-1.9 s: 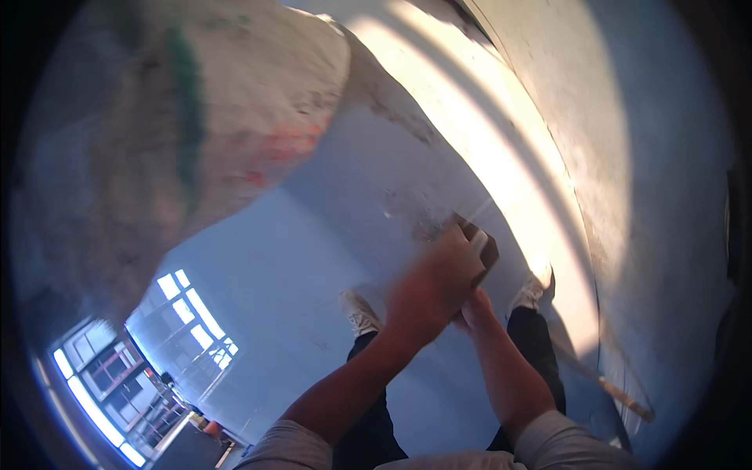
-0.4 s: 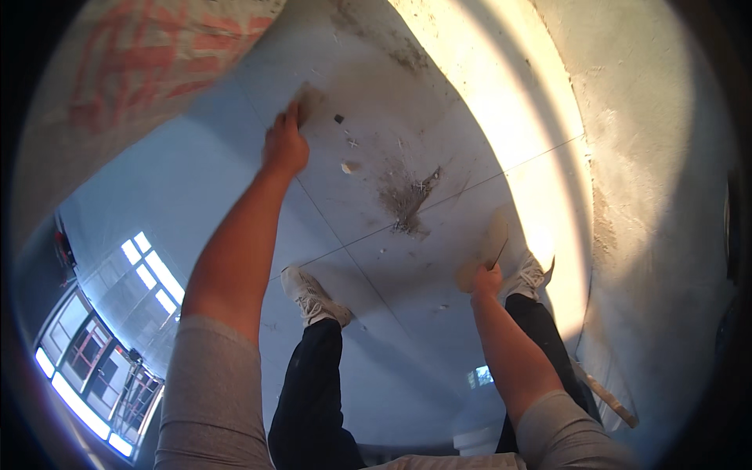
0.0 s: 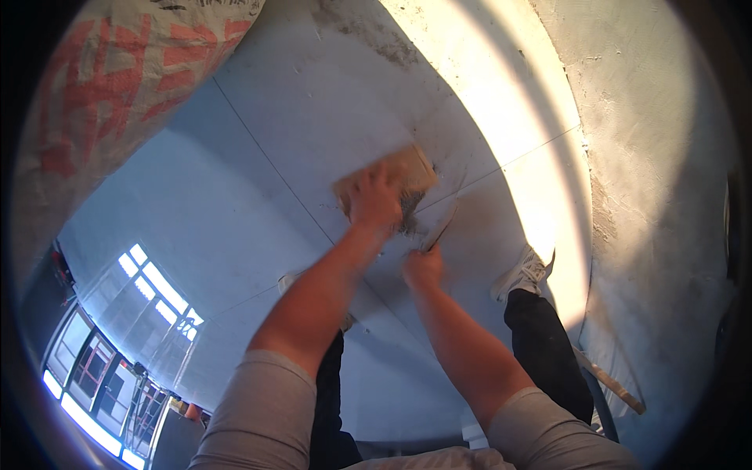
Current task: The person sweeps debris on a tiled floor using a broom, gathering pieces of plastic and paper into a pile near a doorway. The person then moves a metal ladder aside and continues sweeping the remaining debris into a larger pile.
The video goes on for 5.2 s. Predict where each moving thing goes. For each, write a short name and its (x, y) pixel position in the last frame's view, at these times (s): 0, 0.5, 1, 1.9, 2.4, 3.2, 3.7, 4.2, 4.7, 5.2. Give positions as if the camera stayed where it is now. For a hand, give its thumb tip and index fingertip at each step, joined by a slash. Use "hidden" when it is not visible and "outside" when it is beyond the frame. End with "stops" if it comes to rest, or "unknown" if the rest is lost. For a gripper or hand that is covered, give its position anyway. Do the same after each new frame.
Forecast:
brown cardboard piece: (385, 179) (397, 179) (451, 245) (425, 217) (436, 351) hidden outside hidden hidden (303, 309)
metal scraper: (442, 226) (298, 196) (370, 203) (450, 217) (506, 260) hidden hidden hidden hidden hidden
left hand: (388, 195)/(398, 165) (309, 223)/(294, 198) (366, 226)/(361, 196) (415, 247)/(417, 217) (445, 376)/(464, 335) unknown
right hand: (419, 252)/(431, 237) (418, 218)/(412, 185) (453, 262)/(452, 252) (425, 243)/(418, 233) (495, 333)/(452, 293) unknown

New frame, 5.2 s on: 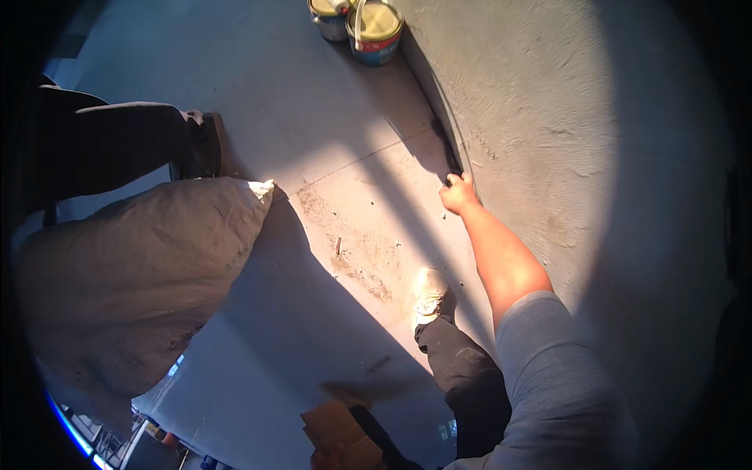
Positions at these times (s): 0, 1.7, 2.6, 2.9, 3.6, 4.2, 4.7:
brown cardboard piece: (338, 435) outside outside outside outside outside outside
straw broom: (521, 464) (521, 464) (521, 464) (521, 464) (521, 464) (521, 464) (505, 445)
dark plastic scrap: (451, 170) (88, 402) hidden hidden hidden hidden hidden
left hand: (338, 445)/(336, 438) outside outside outside outside outside/(529, 466) (527, 454)/(530, 450)
right hand: (444, 189)/(452, 175) (81, 381)/(77, 371) outside outside outside outside outside

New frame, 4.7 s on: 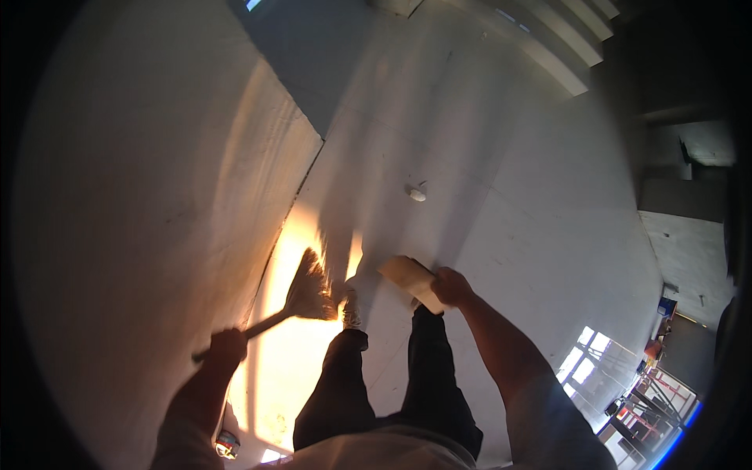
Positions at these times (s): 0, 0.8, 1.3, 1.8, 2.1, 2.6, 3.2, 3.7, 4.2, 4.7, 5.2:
brown cardboard piece: (411, 282) (415, 254) (399, 272) (407, 276) (488, 312) outside (432, 460) outside outside outside outside
metal scraper: hidden (418, 244) (405, 265) (411, 265) (494, 299) hidden hidden hidden hidden hidden hidden
straw broom: (289, 309) (293, 367) (284, 319) (283, 327) (298, 310) (386, 277) (535, 365) (590, 386) (581, 409) (599, 411) (611, 406)
left hand: (244, 343)/(241, 341) (291, 447)/(286, 446) (273, 412)/(269, 414) (284, 420)/(283, 421) (275, 401)/(275, 400) (328, 352)/(318, 346) (549, 396)/(550, 383) (585, 408)/(586, 399) (614, 399)/(612, 393) (609, 410)/(608, 407) (622, 408)/(620, 407)
right hand: (435, 283)/(439, 284) (425, 255)/(429, 256) (418, 277)/(417, 273) (417, 276)/(420, 275) (498, 321)/(499, 319) outside outside outside outside outside outside

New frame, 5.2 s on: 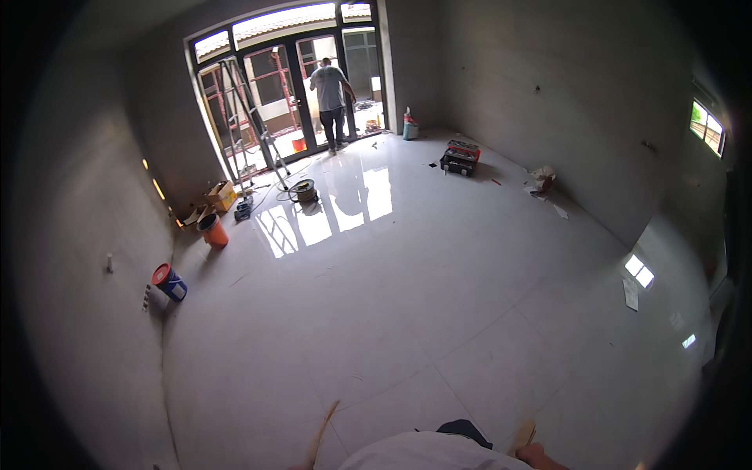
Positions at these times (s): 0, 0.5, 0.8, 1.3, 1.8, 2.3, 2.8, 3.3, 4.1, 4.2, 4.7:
brown cardboard piece: (523, 437) (495, 361) (427, 248) (430, 225) (433, 207) (428, 193) (431, 183) (397, 145) (401, 142) (393, 134) (373, 108)
straw broom: (321, 435) (335, 286) (321, 314) (310, 234) (334, 183) (324, 192) (335, 147) (332, 153) (343, 119) (347, 117) (355, 114)
left hand: outside/(309, 467) (320, 353)/(315, 357) (317, 356)/(309, 360) (305, 254)/(300, 260) (330, 208)/(325, 214) (320, 202)/(318, 205) (332, 159)/(330, 163) (330, 156)/(326, 159) (340, 123)/(338, 124) (342, 120)/(340, 122) (349, 115)/(348, 119)
right hand: (517, 452)/(525, 453) (490, 346)/(493, 346) (424, 227)/(427, 229) (442, 235)/(447, 240) (417, 178)/(419, 181) (417, 169)/(418, 171) (417, 159)/(418, 160) (387, 121)/(388, 123) (393, 120)/(394, 122) (386, 111)/(387, 113) (368, 103)/(369, 105)

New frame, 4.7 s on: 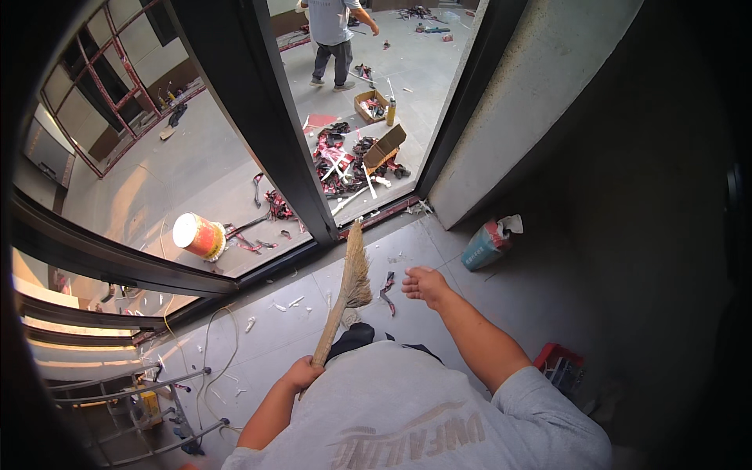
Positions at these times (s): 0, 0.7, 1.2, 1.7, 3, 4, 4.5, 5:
straw broom: (344, 296) (433, 231) (446, 211) (455, 215) (440, 228) (420, 241) (443, 271) (382, 290)
left hand: (327, 369)/(321, 366) (384, 287)/(378, 292) (368, 326)/(359, 329) (356, 316)/(347, 321) (343, 343)/(340, 348) (346, 347)/(344, 352) (336, 357)/(335, 361) (299, 386)/(299, 389)
right hand: (409, 269)/(408, 273) (438, 263)/(435, 268) (444, 227)/(441, 232) (448, 247)/(446, 252) (437, 260)/(437, 264) (452, 291)/(455, 285) (456, 302)/(454, 306) (409, 318)/(407, 322)

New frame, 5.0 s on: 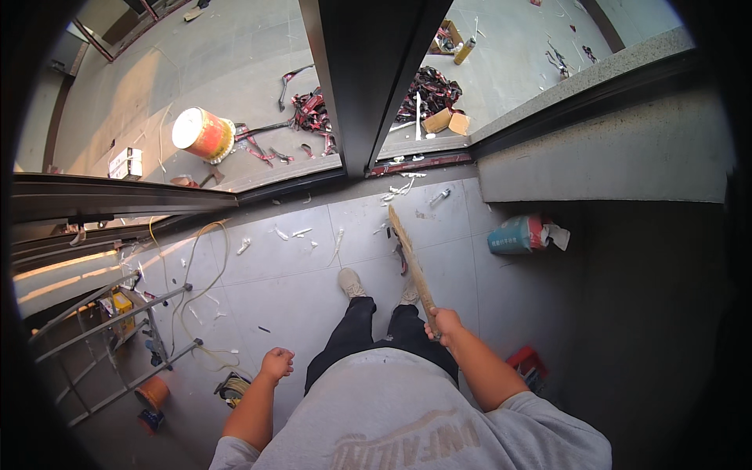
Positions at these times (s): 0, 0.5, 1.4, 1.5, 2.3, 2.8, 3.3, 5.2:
straw broom: (411, 264) (411, 222) (370, 270) (393, 257) (260, 278) (184, 282) (33, 255) hidden
metal ladder: (112, 347) (112, 347) (112, 347) (112, 347) (112, 347) (112, 347) (112, 347) (67, 374)
left hand: (293, 353)/(292, 354) (304, 341)/(303, 340) (335, 390)/(333, 390) (329, 390)/(328, 391) (249, 395)/(255, 397) (209, 383)/(215, 383) (141, 406)/(144, 405) (75, 407)/(81, 407)
right hand: (433, 307)/(428, 309) (419, 263)/(418, 264) (405, 306)/(401, 307) (413, 297)/(411, 296) (309, 317)/(313, 313) (242, 296)/(248, 285) (99, 307)/(98, 302) unknown

